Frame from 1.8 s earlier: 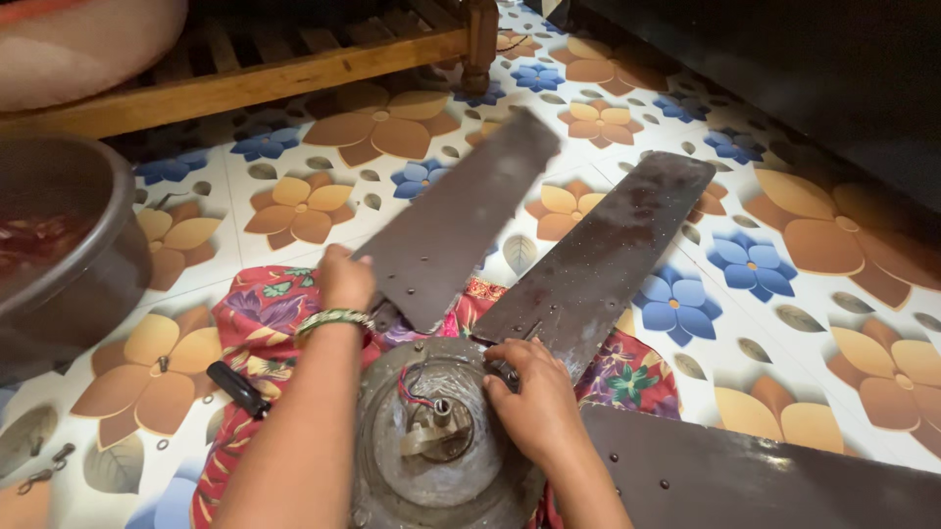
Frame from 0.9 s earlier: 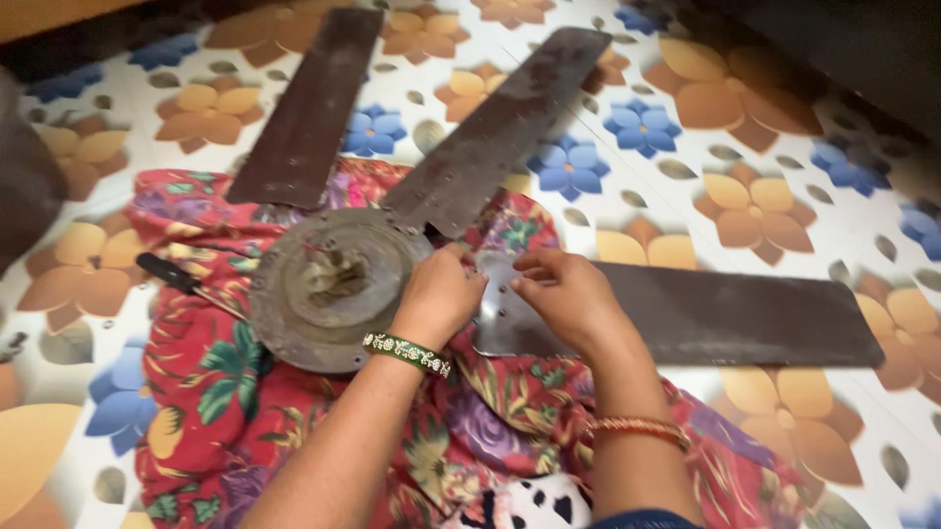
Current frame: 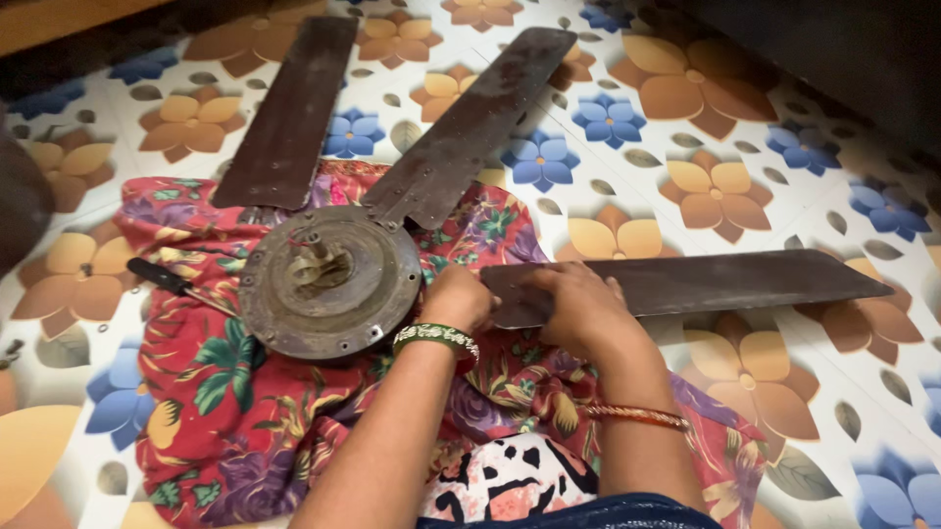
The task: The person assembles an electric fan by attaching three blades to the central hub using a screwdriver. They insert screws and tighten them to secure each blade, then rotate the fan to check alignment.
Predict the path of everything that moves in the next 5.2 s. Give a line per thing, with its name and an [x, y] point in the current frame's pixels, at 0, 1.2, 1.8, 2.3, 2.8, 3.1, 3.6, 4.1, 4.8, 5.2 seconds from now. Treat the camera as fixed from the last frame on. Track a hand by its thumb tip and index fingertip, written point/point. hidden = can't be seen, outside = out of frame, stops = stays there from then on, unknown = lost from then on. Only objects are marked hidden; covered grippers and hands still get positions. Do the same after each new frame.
brown fan blade: [684, 284] hidden hidden outside outside outside outside outside outside outside
round fan motor hub with one attached blade: [329, 281] [329, 281] [329, 281] [329, 281] [329, 283] [341, 282] [330, 288] [352, 279] [345, 274] [332, 269]

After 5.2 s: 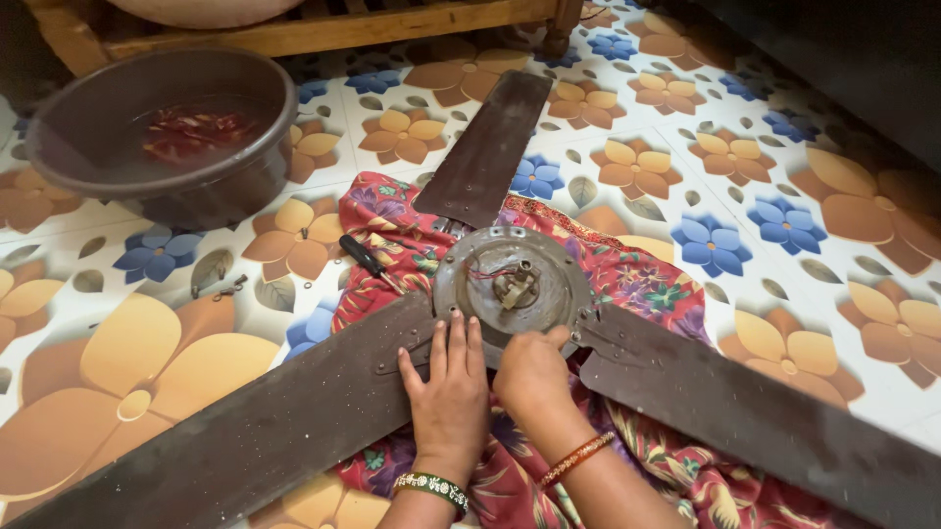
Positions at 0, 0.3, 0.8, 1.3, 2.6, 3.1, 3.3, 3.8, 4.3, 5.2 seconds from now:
brown fan blade: [228, 433] [234, 441] [246, 444] [230, 436] [204, 417] [271, 422] stops
round fan motor hub with one attached blade: [512, 289] [531, 299] stops
small metal screw: hidden hidden hidden hidden hidden hidden hidden hidden [303, 247] [222, 290]
left hand: [475, 370]/[470, 320] [481, 371]/[468, 310] [464, 348]/[435, 288] [452, 340]/[443, 282] [407, 283]/[388, 279] [334, 264]/[337, 257] [302, 269]/[305, 263] [296, 278]/[294, 274] [310, 249]/[312, 258] [209, 283]/[189, 284]
right hand: [513, 370]/[524, 368] [539, 338]/[546, 331] [495, 282]/[489, 255] [484, 315]/[470, 291] [466, 323]/[456, 299] [461, 257]/[451, 240] [404, 289]/[390, 277] [334, 272]/[332, 264] [306, 257]/[302, 239] [245, 294]/[237, 286]

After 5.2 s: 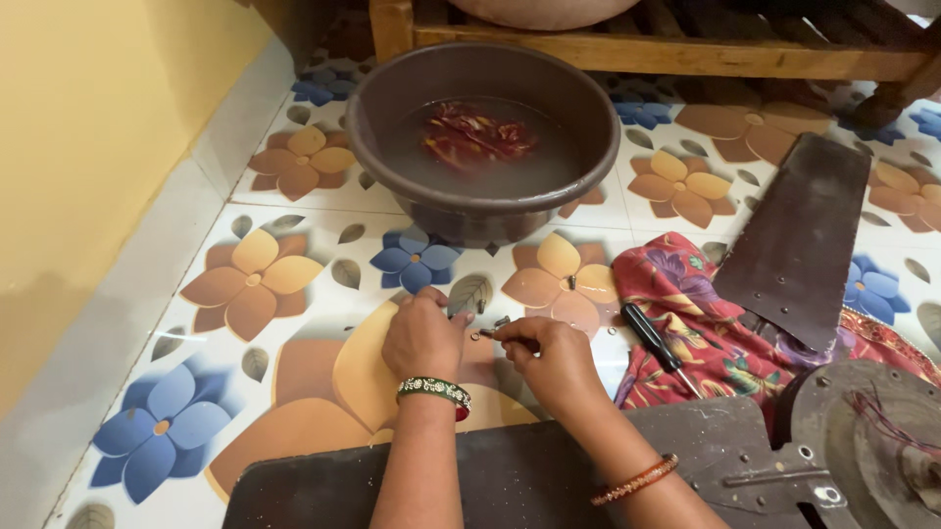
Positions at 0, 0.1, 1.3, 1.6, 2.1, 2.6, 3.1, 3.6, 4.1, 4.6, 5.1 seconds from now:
brown fan blade: [500, 478] [500, 478] [500, 478] [500, 478] [500, 478] [548, 497] [556, 498] [538, 490] [544, 492] [546, 494] [565, 497]
small metal screw: [487, 334] [484, 333] hidden hidden hidden hidden [804, 473] [808, 471] hidden hidden hidden
left hand: [466, 315]/[445, 308] [461, 314]/[447, 314] outside outside [852, 447]/[841, 420] [793, 481]/[784, 460] [814, 493]/[806, 468] [801, 483]/[795, 465] [800, 471]/[793, 457] [792, 442]/[781, 423] [809, 459]/[810, 429]
right hand: [511, 346]/[502, 333] [510, 349]/[502, 337] outside outside [850, 468]/[845, 448] [833, 481]/[829, 465] [829, 482]/[827, 465] [831, 473]/[830, 457] [820, 458]/[810, 450] [823, 447]/[804, 431] [843, 446]/[833, 426]

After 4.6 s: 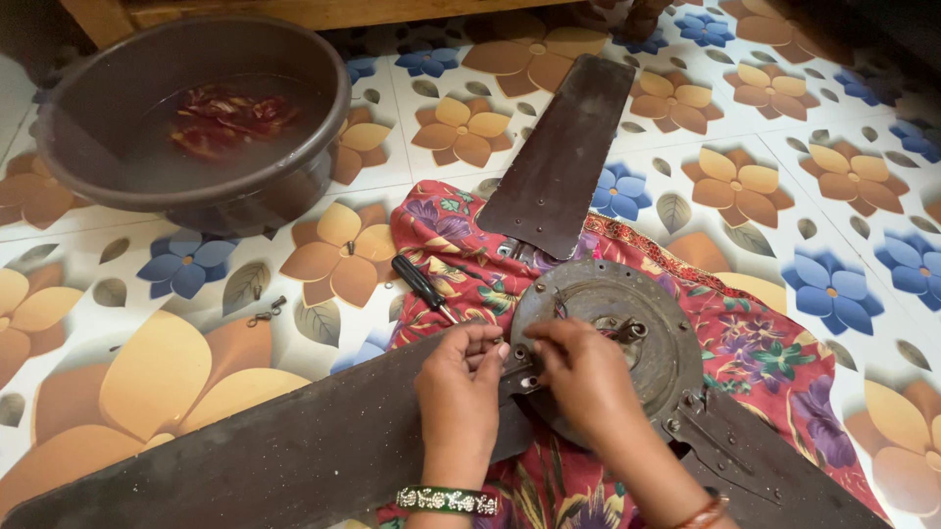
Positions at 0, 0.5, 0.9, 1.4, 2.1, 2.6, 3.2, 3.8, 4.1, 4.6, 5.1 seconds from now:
brown fan blade: [265, 453] [273, 451] [269, 447] [267, 451] [269, 451] [257, 469] [236, 466] [242, 462] [248, 466] [272, 464] [267, 463]
left hand: [503, 346]/[497, 332] [510, 357]/[510, 332] [504, 373]/[509, 345] [516, 360]/[507, 349] [498, 356]/[494, 335] [462, 350]/[449, 336] [457, 336]/[444, 328] [464, 338]/[452, 324] [477, 346]/[475, 314] [522, 361]/[520, 345] [514, 353]/[509, 342]
right hand: [536, 343]/[529, 333] [546, 338]/[543, 324] [539, 345]/[534, 321] [539, 347]/[536, 331] [534, 350]/[527, 340] [526, 359]/[521, 350] [529, 359]/[523, 348] [524, 361]/[520, 349] [525, 362]/[520, 349] [534, 355]/[538, 334] [550, 392]/[533, 339]

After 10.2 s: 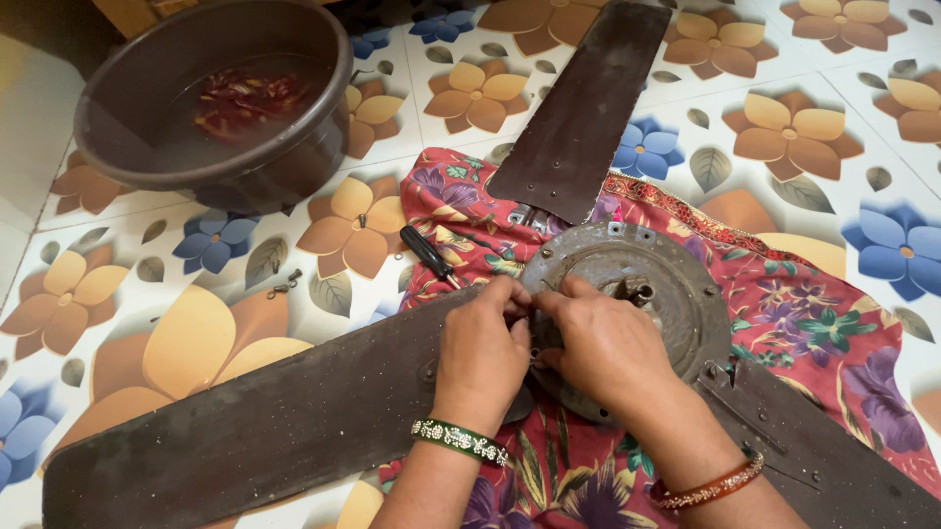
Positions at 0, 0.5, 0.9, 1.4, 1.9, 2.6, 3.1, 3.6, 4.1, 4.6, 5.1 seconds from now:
left hand: [527, 320]/[522, 299] [527, 319]/[515, 313] [526, 320]/[513, 312] [533, 326]/[511, 308] [524, 320]/[514, 312] [527, 321]/[516, 316] [525, 321]/[520, 312] [526, 325]/[518, 310] [519, 320]/[518, 313] [528, 318]/[526, 302] [407, 258]/[405, 260]
right hand: [552, 359]/[540, 301] [551, 360]/[535, 303] [550, 363]/[538, 302] [577, 301]/[578, 252] [560, 360]/[550, 290] [546, 364]/[534, 309] [547, 362]/[537, 305] [547, 354]/[538, 286] [548, 357]/[539, 288] [549, 344]/[543, 278] [496, 304]/[485, 283]

